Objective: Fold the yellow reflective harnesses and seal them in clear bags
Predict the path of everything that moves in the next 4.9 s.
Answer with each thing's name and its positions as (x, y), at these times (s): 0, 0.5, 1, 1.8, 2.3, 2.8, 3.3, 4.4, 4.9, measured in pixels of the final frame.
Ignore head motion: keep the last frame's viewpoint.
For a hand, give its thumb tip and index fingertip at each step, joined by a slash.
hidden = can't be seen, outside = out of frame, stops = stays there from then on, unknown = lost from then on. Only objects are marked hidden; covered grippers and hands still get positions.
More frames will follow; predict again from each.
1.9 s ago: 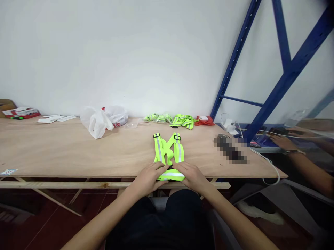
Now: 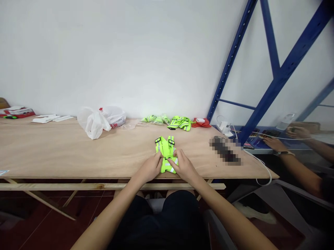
yellow reflective harness: (166, 155) (167, 156) (166, 155) (166, 159) (166, 156) (167, 164) (167, 164) (168, 155) (164, 157)
left hand: (162, 159)/(164, 160) (162, 162)/(163, 164) (166, 165)/(164, 165) (164, 174)/(162, 169) (162, 151)/(159, 151) (164, 178)/(161, 166) (163, 176)/(163, 166) (162, 146)/(162, 146) (161, 148)/(161, 144)
right hand: (170, 159)/(171, 157) (170, 167)/(172, 155) (168, 168)/(165, 156) (170, 174)/(169, 166) (168, 155)/(170, 153) (171, 178)/(171, 159) (173, 175)/(170, 165) (166, 147)/(168, 149) (161, 167)/(158, 146)

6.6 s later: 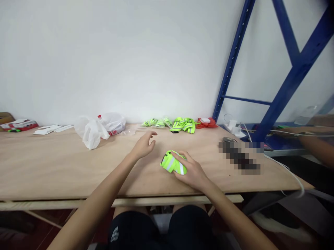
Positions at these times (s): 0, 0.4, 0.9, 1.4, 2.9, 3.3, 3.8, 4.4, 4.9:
yellow reflective harness: (174, 163) (179, 163) (182, 165) (199, 163) (187, 149) (192, 148) (192, 150) (201, 157) (202, 159)
clear zip bag: (129, 133) (131, 130) (147, 133) (166, 150) (168, 149) (172, 150) (173, 153) (176, 157) (181, 169)
left hand: (153, 140)/(157, 135) (140, 135)/(144, 131) (155, 143)/(158, 143) (164, 166)/(170, 141) (163, 146)/(161, 146) (163, 144)/(160, 138) (163, 144)/(163, 143) (162, 158)/(161, 147) (182, 187)/(183, 143)
right hand: (176, 169)/(170, 151) (185, 169)/(175, 152) (185, 170)/(178, 152) (197, 164)/(193, 148) (185, 143)/(185, 138) (190, 143)/(190, 142) (190, 146)/(191, 144) (196, 153)/(195, 144) (200, 158)/(195, 144)

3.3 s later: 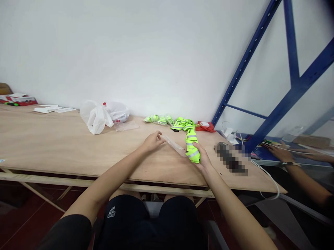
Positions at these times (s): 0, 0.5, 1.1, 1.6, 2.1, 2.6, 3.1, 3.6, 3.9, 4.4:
yellow reflective harness: (193, 147) (193, 149) (199, 156) (201, 157) (197, 160) (170, 219) (164, 201) (180, 184) (187, 167) (177, 168)
clear zip bag: (175, 146) (176, 149) (180, 152) (184, 162) (177, 162) (173, 172) (168, 168) (162, 151) (153, 159) (153, 160)
left hand: (165, 141)/(162, 134) (165, 140)/(165, 140) (165, 152)/(165, 142) (181, 179)/(186, 141) (185, 182)/(191, 156) (173, 188)/(193, 162) (167, 180)/(187, 158) (157, 160)/(169, 142) (160, 175)/(166, 151) (157, 179)/(166, 150)
right hand: (192, 142)/(192, 141) (192, 145)/(192, 143) (197, 152)/(195, 144) (200, 156)/(197, 143) (197, 159)/(195, 145) (179, 227)/(162, 203) (172, 213)/(158, 195) (187, 190)/(176, 173) (188, 173)/(182, 154) (179, 175)/(170, 155)

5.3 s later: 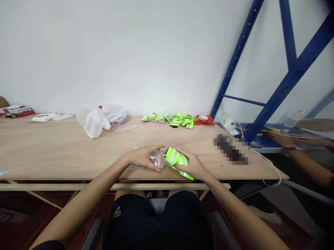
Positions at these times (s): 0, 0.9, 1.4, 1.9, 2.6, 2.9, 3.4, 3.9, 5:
yellow reflective harness: (177, 162) (173, 159) (170, 164) (169, 165) (172, 156) (168, 151) (168, 156) (166, 156) (161, 146)
clear zip bag: (150, 159) (153, 157) (152, 159) (151, 161) (164, 158) (165, 160) (165, 160) (165, 157) (161, 147)
left hand: (159, 173)/(165, 145) (162, 170)/(167, 146) (164, 174)/(165, 151) (167, 172)/(169, 155) (173, 162)/(174, 151) (173, 148)/(170, 147) (174, 146)/(174, 140) (173, 160)/(167, 140) (161, 135)/(157, 131)
right hand: (175, 164)/(172, 148) (175, 162)/(174, 144) (170, 169)/(165, 155) (169, 165)/(166, 157) (183, 139)/(177, 140) (179, 148)/(171, 135) (174, 144)/(175, 138) (174, 145)/(177, 145) (191, 126)/(191, 135)

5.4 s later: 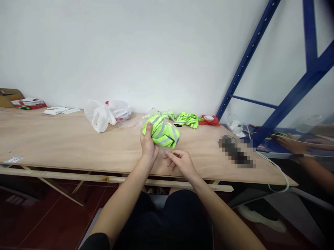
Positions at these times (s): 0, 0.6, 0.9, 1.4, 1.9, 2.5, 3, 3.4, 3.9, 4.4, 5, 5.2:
yellow reflective harness: (162, 132) (165, 139) (165, 141) (173, 156) (177, 161) (173, 167) (163, 178) (159, 190) (152, 188) (159, 191) (149, 193) (147, 190)
clear zip bag: (160, 133) (165, 139) (165, 141) (173, 155) (177, 160) (173, 167) (165, 177) (160, 188) (154, 186) (159, 190) (150, 191) (147, 189)
left hand: (151, 121)/(153, 121) (160, 124)/(159, 123) (159, 124)/(159, 124) (175, 137)/(176, 138) (165, 147)/(168, 148) (156, 153)/(156, 153) (158, 155)/(158, 157) (163, 161)/(164, 163) (155, 158)/(156, 161) (157, 167)/(157, 171) (148, 166)/(148, 172) (147, 163)/(147, 167)
right hand: (166, 153)/(165, 158) (184, 146)/(182, 145) (180, 154)/(182, 149) (188, 144)/(183, 142) (193, 147)/(189, 147) (192, 154)/(192, 155) (183, 163)/(182, 163) (178, 169)/(173, 172) (181, 178)/(178, 181) (184, 180)/(181, 185) (180, 179)/(173, 185) (180, 183)/(172, 186)

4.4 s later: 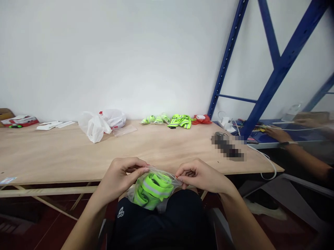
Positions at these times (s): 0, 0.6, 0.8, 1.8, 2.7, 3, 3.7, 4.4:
yellow reflective harness: (153, 190) (144, 193) (142, 191) (153, 183) (159, 171) (160, 176) (162, 183) (165, 185)
clear zip bag: (153, 189) (144, 192) (142, 190) (153, 183) (159, 170) (160, 175) (161, 184) (164, 185)
left hand: (149, 167)/(150, 171) (141, 168)/(142, 174) (140, 165)/(141, 170) (143, 157)/(142, 161) (151, 156)/(148, 157) (151, 157)/(150, 160) (156, 164)/(154, 170) (158, 169)/(159, 172)
right hand: (176, 177)/(175, 183) (173, 177)/(167, 183) (173, 181)/(166, 184) (174, 164)/(176, 166) (176, 155)/(176, 157) (175, 159)/(176, 160) (171, 165)/(171, 167) (168, 167)/(169, 170)

